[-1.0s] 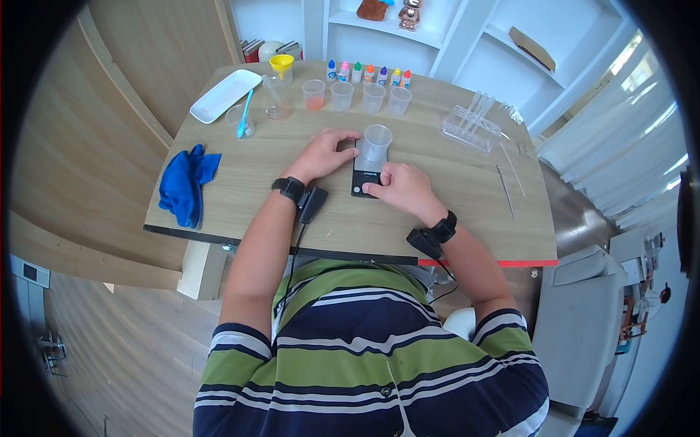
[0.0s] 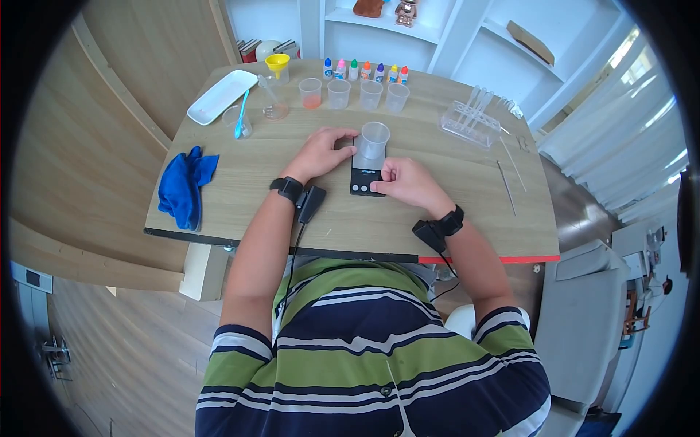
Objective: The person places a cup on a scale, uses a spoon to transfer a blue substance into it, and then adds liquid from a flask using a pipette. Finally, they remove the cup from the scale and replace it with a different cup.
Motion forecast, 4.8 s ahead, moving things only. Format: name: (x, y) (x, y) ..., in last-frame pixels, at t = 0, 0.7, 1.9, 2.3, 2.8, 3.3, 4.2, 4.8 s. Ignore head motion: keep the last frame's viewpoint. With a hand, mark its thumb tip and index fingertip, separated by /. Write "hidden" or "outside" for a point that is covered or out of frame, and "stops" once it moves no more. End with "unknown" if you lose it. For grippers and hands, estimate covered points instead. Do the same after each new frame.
right hand: (373, 188)/(390, 185) (378, 188)/(389, 184) (371, 188)/(388, 184) (373, 188)/(388, 184) (364, 188)/(389, 180) (365, 188)/(389, 180) (379, 189)/(391, 181) (385, 161)/(395, 164)

